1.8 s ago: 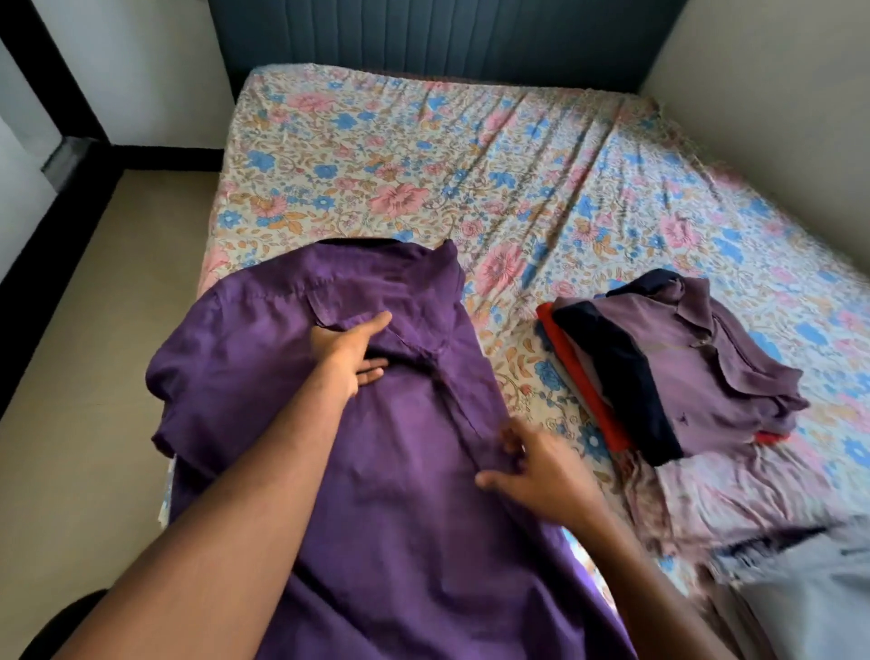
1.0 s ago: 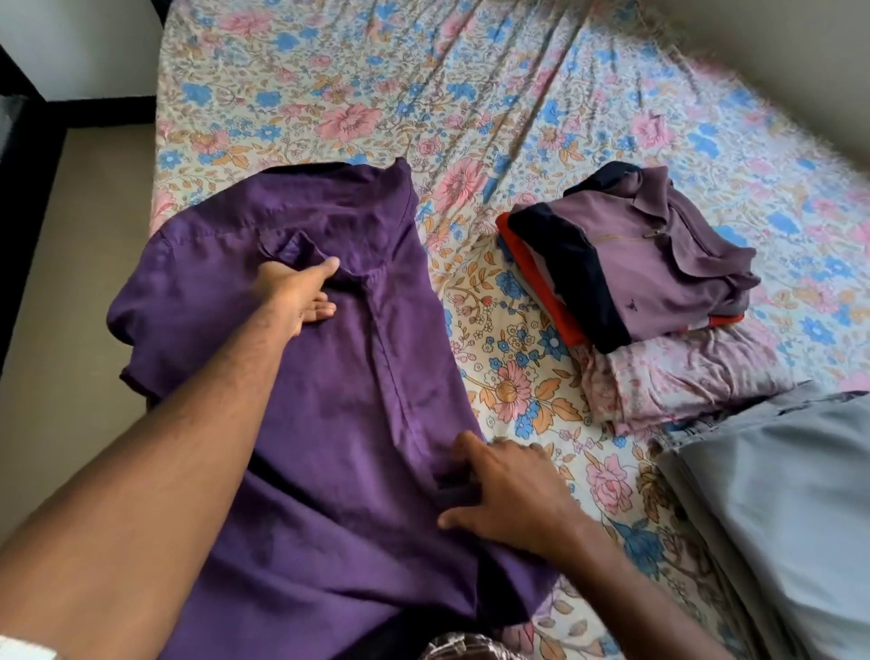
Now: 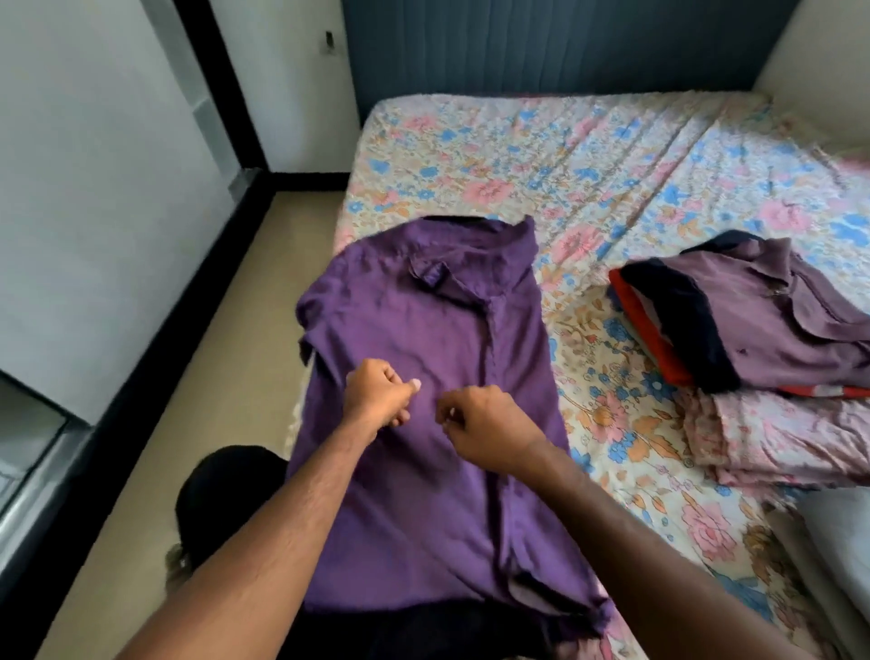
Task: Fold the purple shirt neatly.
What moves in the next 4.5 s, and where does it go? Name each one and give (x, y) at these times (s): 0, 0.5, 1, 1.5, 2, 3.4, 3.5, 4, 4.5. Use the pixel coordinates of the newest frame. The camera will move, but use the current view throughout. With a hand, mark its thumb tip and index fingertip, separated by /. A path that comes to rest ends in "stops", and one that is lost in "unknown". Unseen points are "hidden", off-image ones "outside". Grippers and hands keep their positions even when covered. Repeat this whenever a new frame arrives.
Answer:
purple button-up shirt: (435, 381) (431, 358) (426, 345) (461, 363) (463, 366) (483, 410) (483, 410) (477, 363) (475, 352)
left hand: (415, 382)/(399, 389) (331, 379)/(310, 396) (345, 410)/(330, 383) (458, 417)/(449, 380) (429, 485)/(420, 422) (401, 510)/(475, 514) (419, 521)/(502, 540) (445, 399)/(442, 402) (421, 415)/(444, 373)
right hand: (455, 420)/(441, 422) (294, 355)/(296, 315) (308, 304)/(307, 305) (479, 288)/(510, 267) (421, 399)/(433, 400) (627, 571)/(558, 539) (614, 587)/(548, 537) (540, 423)/(543, 433) (544, 407)/(564, 371)

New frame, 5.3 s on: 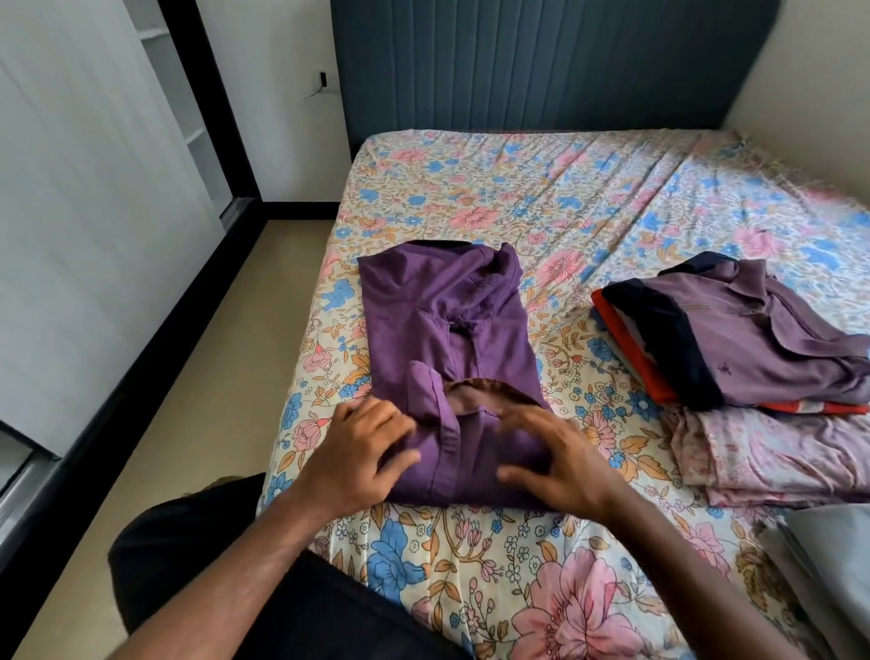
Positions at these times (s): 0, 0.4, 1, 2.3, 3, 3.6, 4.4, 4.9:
purple button-up shirt: (451, 365) (452, 369) (436, 402) (441, 335) (513, 297) (443, 417) (453, 411) (443, 417)
left hand: (420, 454)/(409, 435) (396, 506)/(417, 454) (355, 447)/(375, 449) (433, 308)/(419, 294) (489, 292)/(533, 288) (367, 376)/(351, 384) (461, 388)/(462, 399) (361, 369)/(350, 376)
right hand: (497, 471)/(496, 427) (543, 492)/(517, 445) (522, 454)/(544, 482) (472, 295)/(495, 320) (473, 248)/(462, 240) (424, 352)/(405, 352) (461, 368)/(456, 363) (494, 352)/(516, 335)

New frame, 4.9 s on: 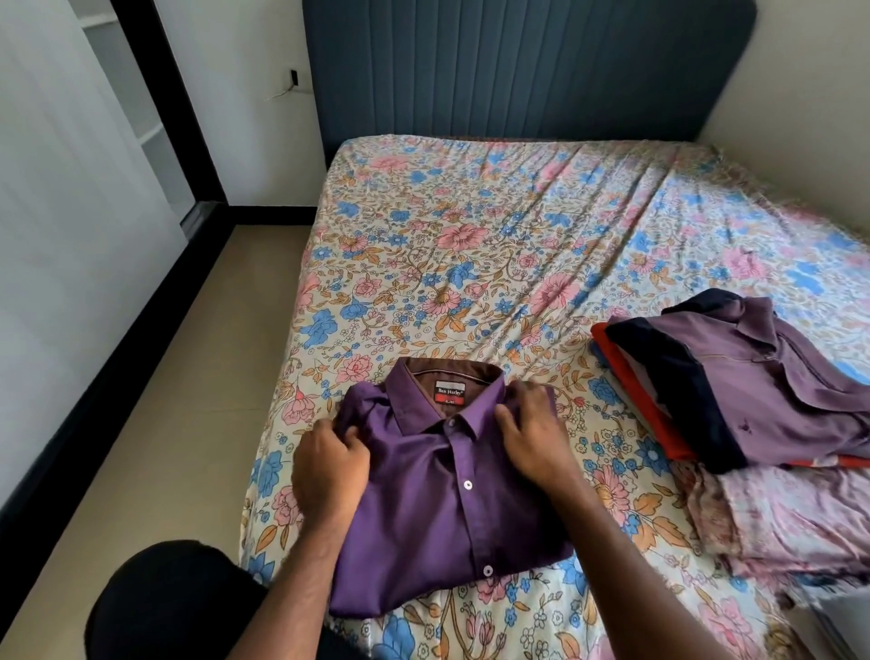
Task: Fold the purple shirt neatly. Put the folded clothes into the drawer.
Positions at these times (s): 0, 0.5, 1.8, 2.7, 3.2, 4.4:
purple button-up shirt: (446, 487) (446, 485) (782, 358) (772, 383) (775, 395) hidden
left hand: (349, 427)/(336, 433) (373, 419)/(358, 432) (794, 275)/(792, 251) (733, 378)/(730, 352) (506, 396)/(497, 402) outside
right hand: (496, 404)/(517, 380) (476, 421)/(514, 414) (852, 378)/outside (793, 423)/(784, 430) (514, 431)/(534, 405) outside

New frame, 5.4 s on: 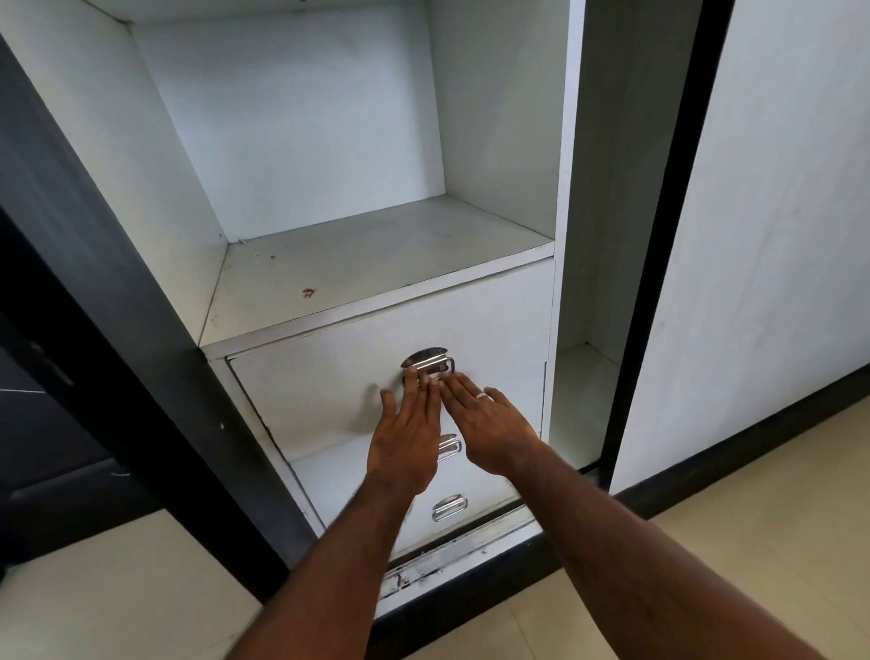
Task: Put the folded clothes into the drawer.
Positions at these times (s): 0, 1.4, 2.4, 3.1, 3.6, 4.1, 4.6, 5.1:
white drawer with metal handle: (408, 361) (411, 359) (412, 362) (419, 367) (465, 426) (471, 438) (468, 439) (479, 460)
left hand: (425, 434)/(428, 379) (414, 445)/(423, 402) (434, 431)/(427, 380) (435, 436)/(430, 393) (474, 553)/(468, 483) (498, 607)/(512, 510) (530, 650)/(522, 554) outside/(549, 614)
right hand: (469, 423)/(443, 375) (452, 395)/(429, 371) (443, 430)/(428, 384) (439, 437)/(429, 387) (493, 548)/(475, 462) outside/(578, 618) (555, 635)/(513, 529) outside/(543, 581)

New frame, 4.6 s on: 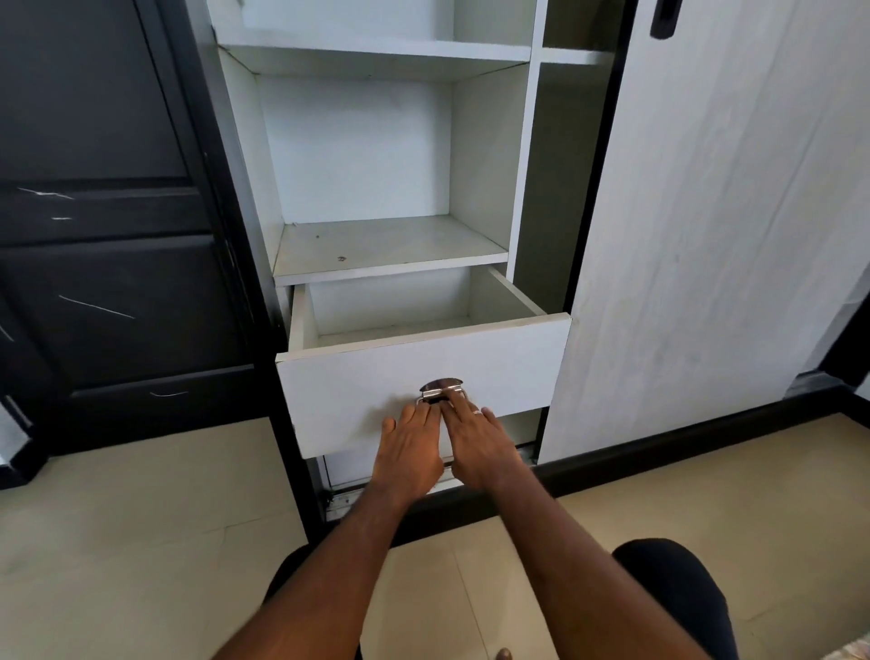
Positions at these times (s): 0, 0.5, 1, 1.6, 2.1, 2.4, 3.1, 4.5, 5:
white drawer with metal handle: (432, 385) (438, 401) (428, 437) stops
left hand: (437, 453)/(442, 406) (443, 488)/(448, 429) (558, 445)/(558, 448) outside unknown
right hand: (453, 454)/(440, 395) (459, 483)/(450, 420) (563, 455)/(569, 440) outside unknown

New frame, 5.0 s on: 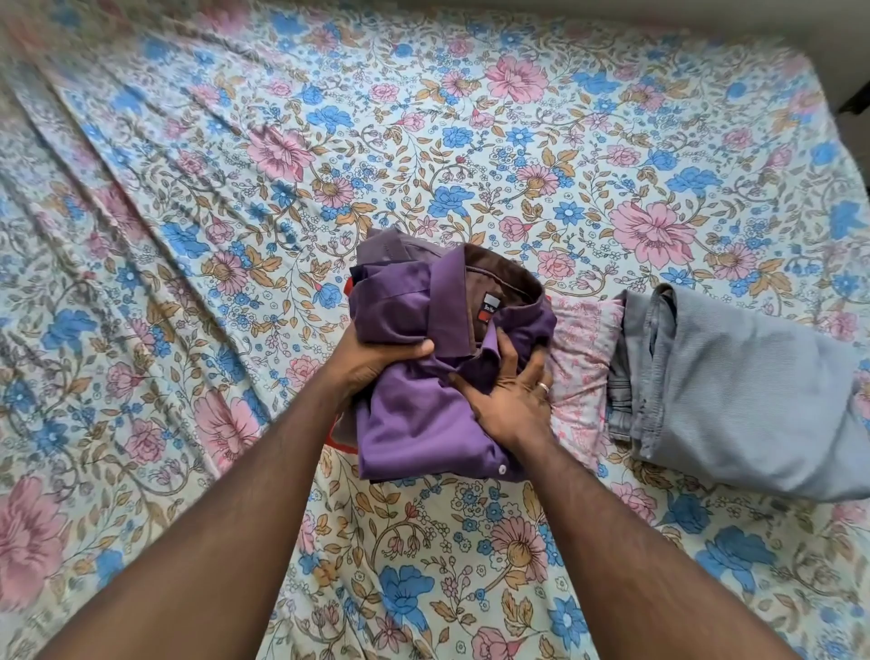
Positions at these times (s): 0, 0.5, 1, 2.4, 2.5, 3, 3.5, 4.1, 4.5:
purple button-up shirt: (446, 370) (362, 468) outside hidden hidden hidden hidden hidden hidden
stack of folded mauve, navy and red shirts: (347, 422) (262, 341) (315, 486) hidden hidden hidden hidden hidden hidden
left hand: (432, 352)/(415, 327) (330, 447)/(323, 424) outside unknown
right hand: (448, 378)/(505, 329) (382, 459)/(424, 379) (260, 587)/(310, 529) unknown

